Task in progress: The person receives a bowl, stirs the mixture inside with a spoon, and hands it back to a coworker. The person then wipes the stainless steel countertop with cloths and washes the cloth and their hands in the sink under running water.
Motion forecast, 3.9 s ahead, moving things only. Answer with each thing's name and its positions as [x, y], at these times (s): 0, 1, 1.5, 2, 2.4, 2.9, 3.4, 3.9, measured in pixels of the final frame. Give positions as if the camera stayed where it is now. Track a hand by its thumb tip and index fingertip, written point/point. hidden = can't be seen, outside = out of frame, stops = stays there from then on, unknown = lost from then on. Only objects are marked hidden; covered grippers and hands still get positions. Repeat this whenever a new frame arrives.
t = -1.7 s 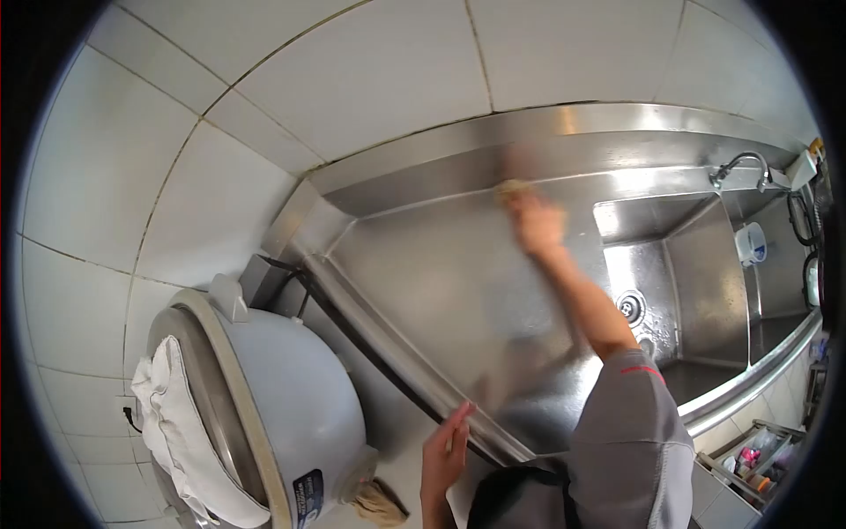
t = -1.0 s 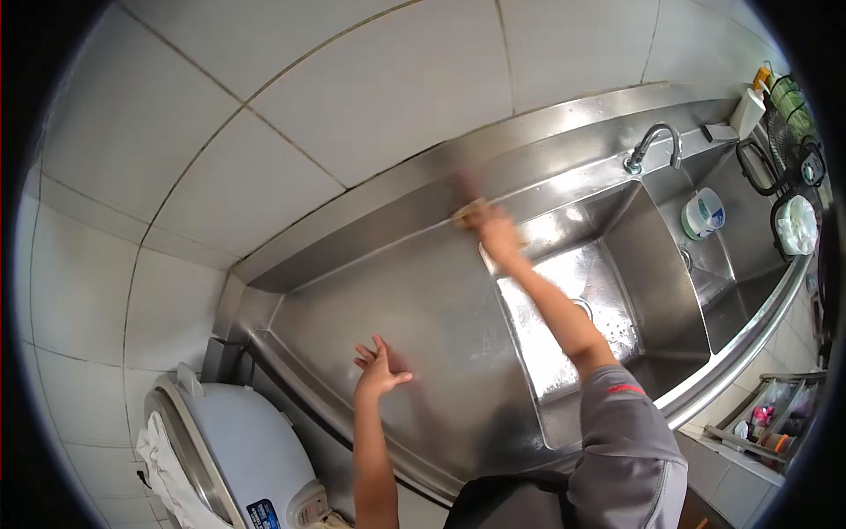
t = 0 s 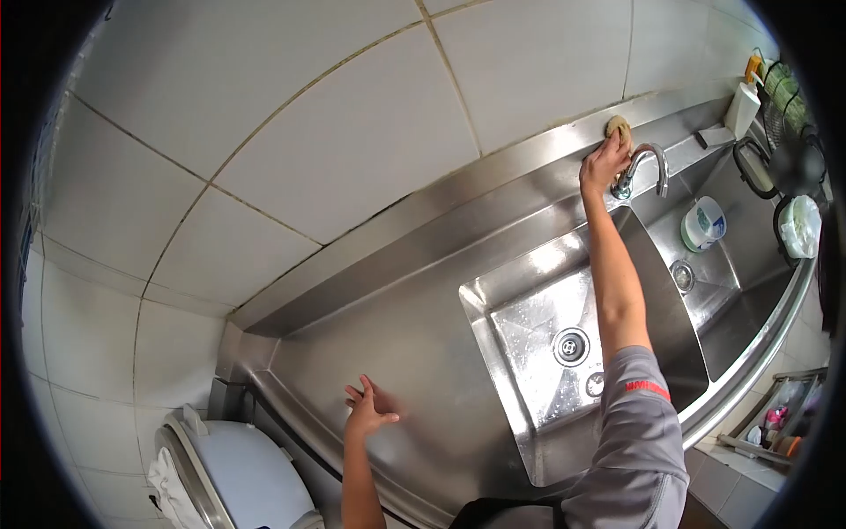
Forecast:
tan cleaning cloth: [617, 131] [538, 292] [405, 315] [586, 412] [617, 335] [636, 270] [597, 274] [613, 296]
chrome faucet lever: [625, 181] [625, 181] [625, 181] [625, 181] [643, 168] stops
left hand: [400, 420]/[357, 377] [401, 417]/[358, 374] [417, 407]/[407, 383] [553, 431]/[545, 401] [617, 336]/[612, 328] [638, 260]/[629, 251] [622, 263]/[613, 259] [471, 329]/[434, 319]
right hand: [606, 141]/[617, 129] [534, 268]/[536, 263] [412, 331]/[408, 322] [564, 390]/[568, 382] [648, 172]/[644, 157] [630, 249]/[625, 258] [611, 265]/[602, 266] [610, 275]/[605, 285]

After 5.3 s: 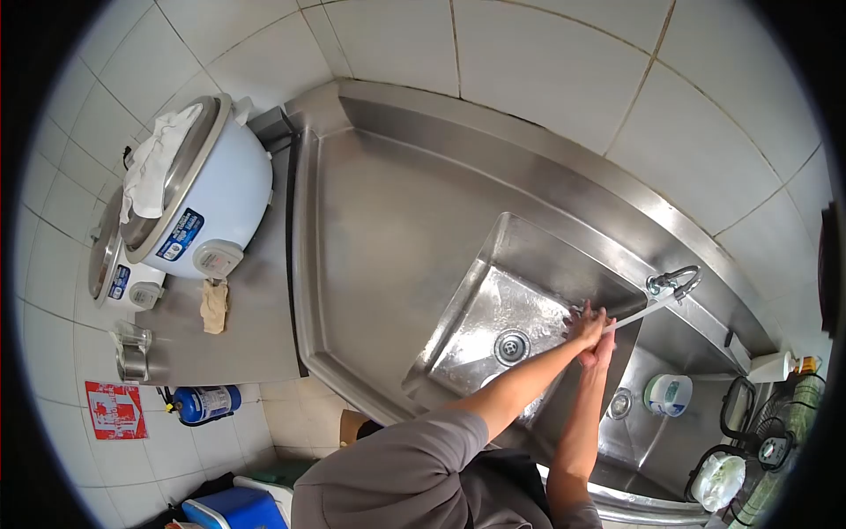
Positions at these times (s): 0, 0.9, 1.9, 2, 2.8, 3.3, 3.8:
tan cleaning cloth: [582, 325] [595, 324] [477, 322] [483, 322] [488, 371] [502, 364] [350, 301]
left hand: [607, 312]/[592, 308] [611, 334]/[615, 329] [480, 311]/[482, 313] [480, 315]/[483, 317] [491, 401]/[488, 399] [494, 389]/[490, 386] [328, 312]/[327, 311]
right hand: [611, 319]/[596, 307] [694, 298]/[690, 297] [496, 312]/[489, 316] [496, 307]/[491, 310] [464, 365]/[456, 364] [486, 347]/[492, 343] [348, 275]/[361, 279]

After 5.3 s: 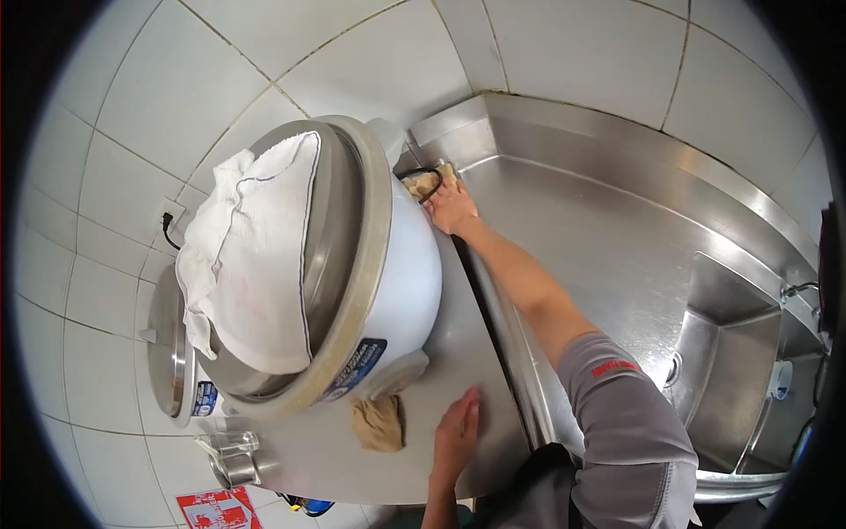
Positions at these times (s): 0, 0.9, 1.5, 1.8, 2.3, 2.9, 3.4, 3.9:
tan cleaning cloth: [431, 183] [487, 225] [421, 121] [483, 104] [484, 148] [731, 301] [469, 207] [477, 202]
left hand: [473, 409]/[473, 392] [513, 406]/[519, 391] [504, 407]/[513, 394] [480, 412]/[488, 398] [472, 418]/[479, 405] [471, 418]/[480, 406] [480, 458]/[489, 447] [468, 468]/[473, 457]
right hand: [428, 206]/[429, 195] [501, 218]/[498, 222] [440, 150]/[425, 136] [491, 132]/[481, 113] [485, 164]/[485, 155] [725, 289]/[728, 290] [467, 217]/[474, 210] [470, 186]/[471, 190]

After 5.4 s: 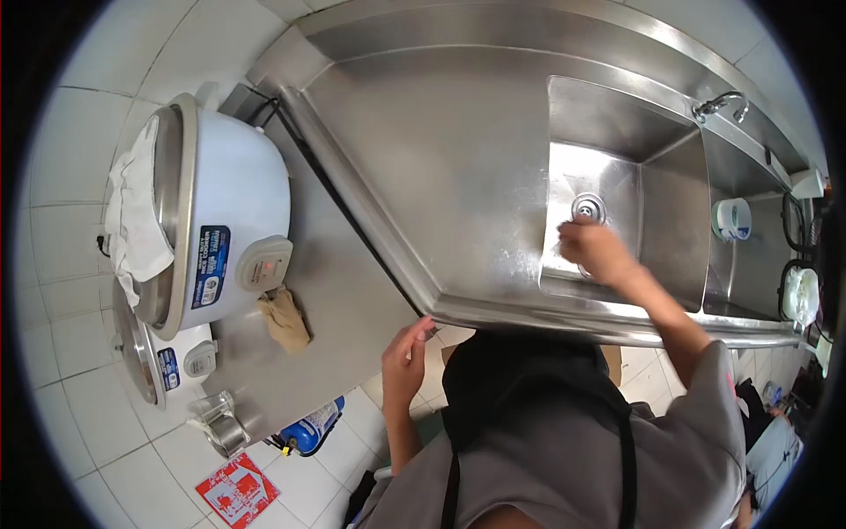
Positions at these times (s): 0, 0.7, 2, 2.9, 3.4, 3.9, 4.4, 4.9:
tan cleaning cloth: [570, 235] [398, 197] [401, 45] [325, 48] [479, 30] [349, 45] [492, 38] [593, 62]
left hand: [422, 331]/[428, 316] [391, 316]/[399, 300] [381, 228]/[388, 216] [374, 240]/[380, 226] [367, 244]/[371, 229] [362, 253]/[365, 239] [354, 270]/[359, 259] [422, 260]/[428, 250]
right hand: [565, 256]/[561, 255] [428, 199]/[417, 186] [398, 49]/[397, 48] [334, 59]/[331, 57] [450, 47]/[449, 42] [338, 62]/[335, 60] [484, 52]/[481, 46] [595, 66]/[596, 63]

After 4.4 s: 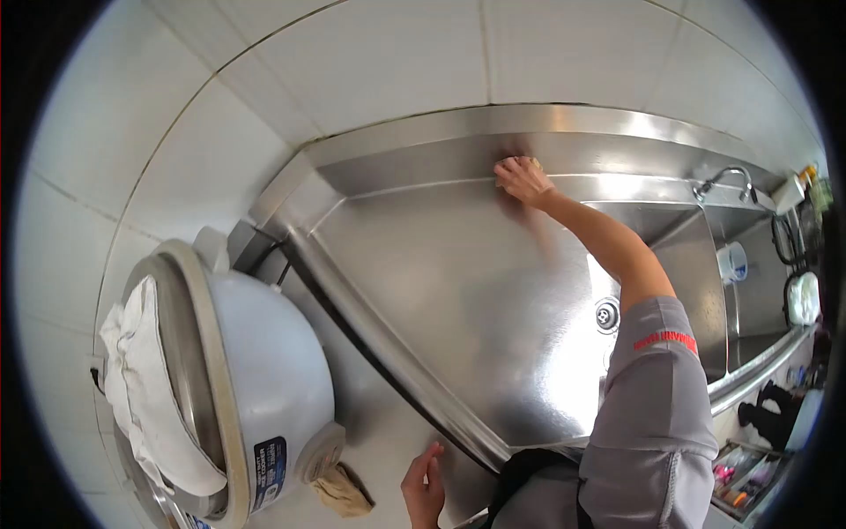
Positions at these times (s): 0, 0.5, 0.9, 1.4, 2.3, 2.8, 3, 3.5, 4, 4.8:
tan cleaning cloth: [518, 168] [613, 178] [692, 181] [721, 185] [696, 226] [706, 369] [634, 420] [737, 349] [705, 270] hidden
left hand: [435, 458]/[436, 446] [507, 439]/[509, 427] [598, 411]/[600, 399] [646, 402]/[643, 392] [690, 376]/[689, 366] [653, 395]/[651, 387] [659, 382]/[661, 371] [711, 335]/[708, 330] [709, 252]/[704, 254] [693, 235]/[698, 243]
right hand: [512, 185]/[508, 178] [615, 182]/[615, 178] [684, 182]/[686, 179] [716, 195]/[717, 189] [701, 235]/[699, 231] [706, 378]/[699, 366] [652, 422]/[643, 417] [747, 324]/[740, 320] [723, 201]/[720, 200] [684, 238]/[683, 243]

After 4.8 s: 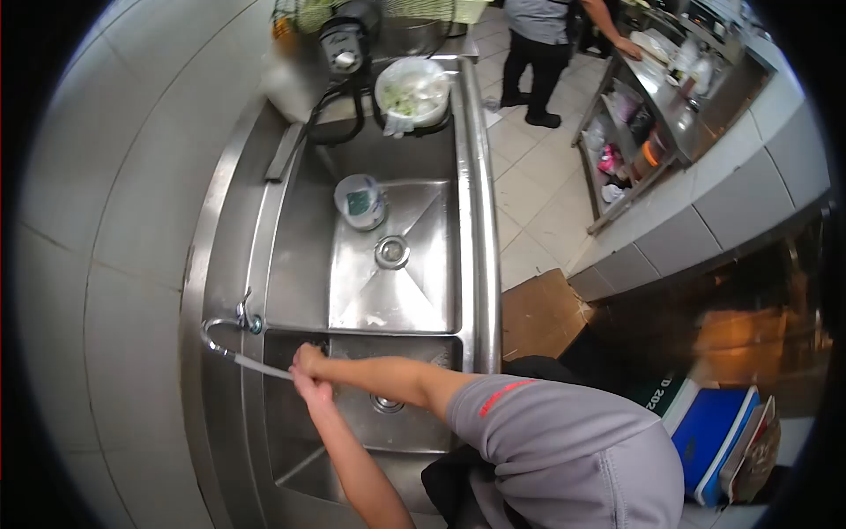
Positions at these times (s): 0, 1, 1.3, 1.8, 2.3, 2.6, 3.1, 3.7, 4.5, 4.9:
tan cleaning cloth: hidden hidden [327, 372] [305, 393] [297, 432] [367, 484] [456, 407] [335, 373] [269, 386] [413, 430]
chrome faucet lever: [246, 303] [246, 303] [246, 303] [236, 305] [237, 324] [237, 324] [237, 324] [239, 313] stops
left hand: [290, 364]/[301, 350] [309, 367]/[308, 366] [319, 369]/[317, 366] [291, 394]/[291, 386] [293, 447]/[283, 439] [288, 492]/[281, 486] [315, 469]/[309, 461] [315, 370]/[320, 367] [266, 363]/[268, 358] [271, 377]/[271, 366]
right hand: [295, 374]/[302, 366] [300, 372]/[304, 367] [267, 307]/[269, 304] [214, 287]/[224, 297] [280, 422]/[285, 429] [349, 485]/[358, 478] [455, 416]/[447, 417] [243, 306]/[228, 301] [266, 352]/[266, 368] [417, 441]/[413, 427]

